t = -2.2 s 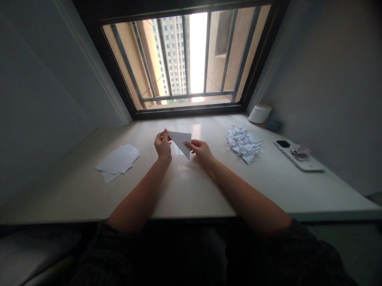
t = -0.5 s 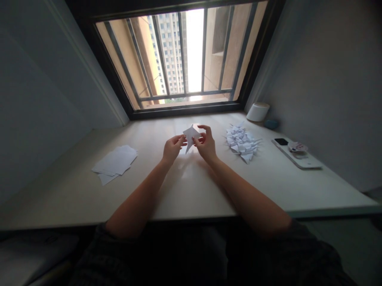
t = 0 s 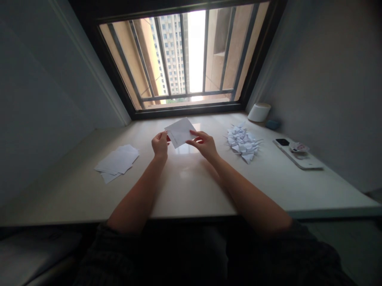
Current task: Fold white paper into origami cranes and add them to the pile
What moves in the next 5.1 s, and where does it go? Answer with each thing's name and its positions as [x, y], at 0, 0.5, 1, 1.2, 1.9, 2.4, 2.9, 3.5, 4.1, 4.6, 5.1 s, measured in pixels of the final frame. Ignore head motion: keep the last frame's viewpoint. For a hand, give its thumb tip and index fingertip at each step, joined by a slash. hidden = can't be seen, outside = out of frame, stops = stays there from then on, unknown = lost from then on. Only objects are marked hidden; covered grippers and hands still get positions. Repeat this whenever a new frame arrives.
white square paper sheet: [180, 132] [182, 130] [183, 132] [184, 131] [188, 131] [187, 135] [188, 137] [188, 139] [187, 141] [186, 144] [187, 139]
left hand: [166, 131]/[169, 134] [168, 128]/[171, 129] [179, 131]/[171, 128] [180, 132]/[172, 131] [183, 135]/[178, 129] [183, 133]/[179, 128] [186, 136]/[183, 131] [187, 136]/[185, 132] [187, 136]/[185, 132] [186, 137]/[184, 136] [184, 135]/[183, 135]
right hand: [187, 141]/[189, 132] [192, 135]/[191, 135] [194, 133]/[193, 137] [195, 132]/[194, 137] [200, 131]/[199, 132] [196, 133]/[196, 134] [192, 136]/[193, 131] [193, 136]/[193, 133] [192, 137]/[191, 134] [191, 139]/[190, 136] [189, 138]/[194, 135]

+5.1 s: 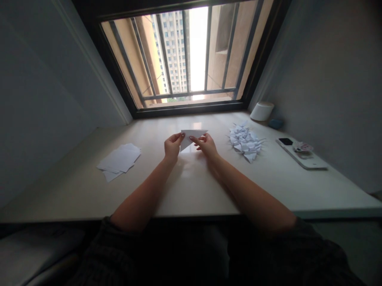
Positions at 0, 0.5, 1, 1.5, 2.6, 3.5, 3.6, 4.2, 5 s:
left hand: [186, 133]/[184, 134] [185, 134]/[184, 138] [182, 133]/[181, 138] [181, 133]/[180, 138] [183, 132]/[182, 137] [195, 142]/[191, 139] [195, 142]/[192, 139] [197, 143]/[193, 140] [193, 142]/[189, 138]
right hand: [191, 137]/[196, 134] [188, 139]/[189, 142] [188, 140]/[191, 146] [186, 143]/[189, 148] [190, 139]/[191, 144] [193, 135]/[194, 142] [195, 133]/[196, 141] [208, 126]/[203, 137] [200, 130]/[201, 133]

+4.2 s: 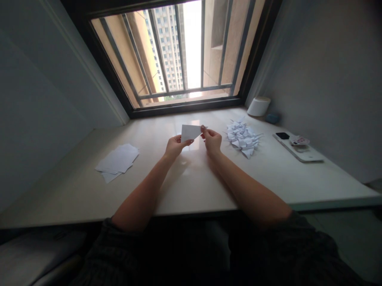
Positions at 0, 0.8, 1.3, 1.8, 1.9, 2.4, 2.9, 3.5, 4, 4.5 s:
white square paper sheet: [190, 132] [189, 133] [188, 128] [189, 128] [188, 130] [181, 135] [179, 136] [179, 135] [182, 135] [180, 130]
left hand: [194, 141]/[191, 138] [191, 140]/[186, 137] [183, 132]/[177, 128] [184, 132]/[184, 134] [180, 130]/[180, 132] [167, 127]/[167, 129] [163, 127]/[165, 131] [164, 126]/[165, 129] [169, 126]/[171, 129] [180, 130]/[179, 137]
right hand: [205, 124]/[201, 134] [198, 128]/[199, 131] [188, 136]/[192, 140] [185, 139]/[186, 142] [184, 141]/[185, 144] [181, 146]/[184, 150] [180, 147]/[183, 151] [184, 141]/[184, 147] [189, 136]/[189, 140] [184, 142]/[187, 146]

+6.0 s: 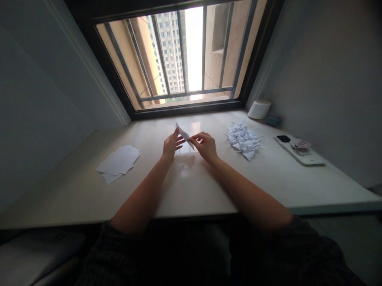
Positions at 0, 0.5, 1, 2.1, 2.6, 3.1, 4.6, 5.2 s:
white square paper sheet: [185, 136] [191, 135] [190, 134] [188, 128] [188, 131] [189, 137] stops
left hand: [179, 128]/[182, 133] [184, 135]/[184, 136] [181, 136]/[180, 136] [182, 131]/[180, 135] [182, 134]/[176, 130] [188, 136]/[184, 126] stops
right hand: [189, 139]/[191, 141] [203, 129]/[202, 132] [202, 133]/[201, 130] [198, 129]/[201, 136] [197, 131]/[200, 133] [193, 135]/[195, 130] [193, 134]/[196, 128] [187, 139]/[188, 142]

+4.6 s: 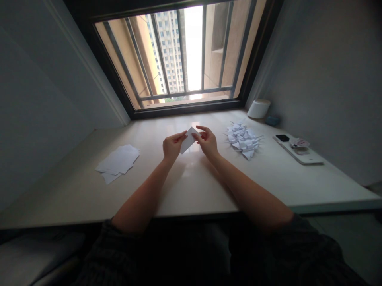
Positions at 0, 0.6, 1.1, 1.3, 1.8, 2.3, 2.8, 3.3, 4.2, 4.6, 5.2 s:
white square paper sheet: [189, 139] [190, 136] [186, 137] [186, 137] [191, 133] [189, 131] [190, 132] [190, 133] [185, 134] [189, 130] [184, 133]
left hand: [187, 136]/[185, 132] [186, 134]/[185, 131] [181, 133]/[180, 131] [180, 133]/[180, 131] [185, 131]/[175, 125] [190, 136]/[188, 138] [191, 137]/[190, 139] [191, 137]/[190, 139] [184, 132]/[183, 135] [188, 136]/[188, 139] [173, 130]/[173, 134]
right hand: [193, 133]/[195, 128] [187, 138]/[188, 142] [186, 139]/[188, 144] [186, 139]/[188, 145] [190, 135]/[193, 142] [192, 135]/[193, 141] [193, 134]/[194, 140] [200, 131]/[201, 135] [186, 141]/[190, 145] [189, 137]/[192, 144] [184, 142]/[187, 147]

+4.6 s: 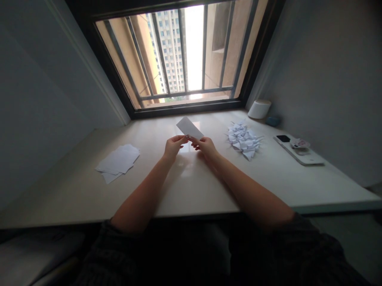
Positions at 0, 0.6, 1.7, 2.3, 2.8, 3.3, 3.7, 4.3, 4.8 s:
white square paper sheet: [190, 130] [185, 133] [187, 132] [187, 138] [188, 137] [190, 136] [188, 134] [184, 129] [193, 127]
left hand: [189, 136]/[188, 139] [174, 130]/[173, 134] [184, 133]/[184, 138] [185, 138]/[183, 139] [187, 133]/[190, 138] [186, 135]/[186, 139] [182, 133]/[182, 135] [176, 134]/[178, 137] [183, 129]/[182, 130]
right hand: [190, 137]/[192, 144] [185, 142]/[188, 147] [187, 139]/[190, 144] [190, 137]/[190, 139] [188, 139]/[190, 143] [200, 132]/[199, 135] [200, 132]/[198, 128] [190, 137]/[191, 130] [201, 128]/[203, 136]

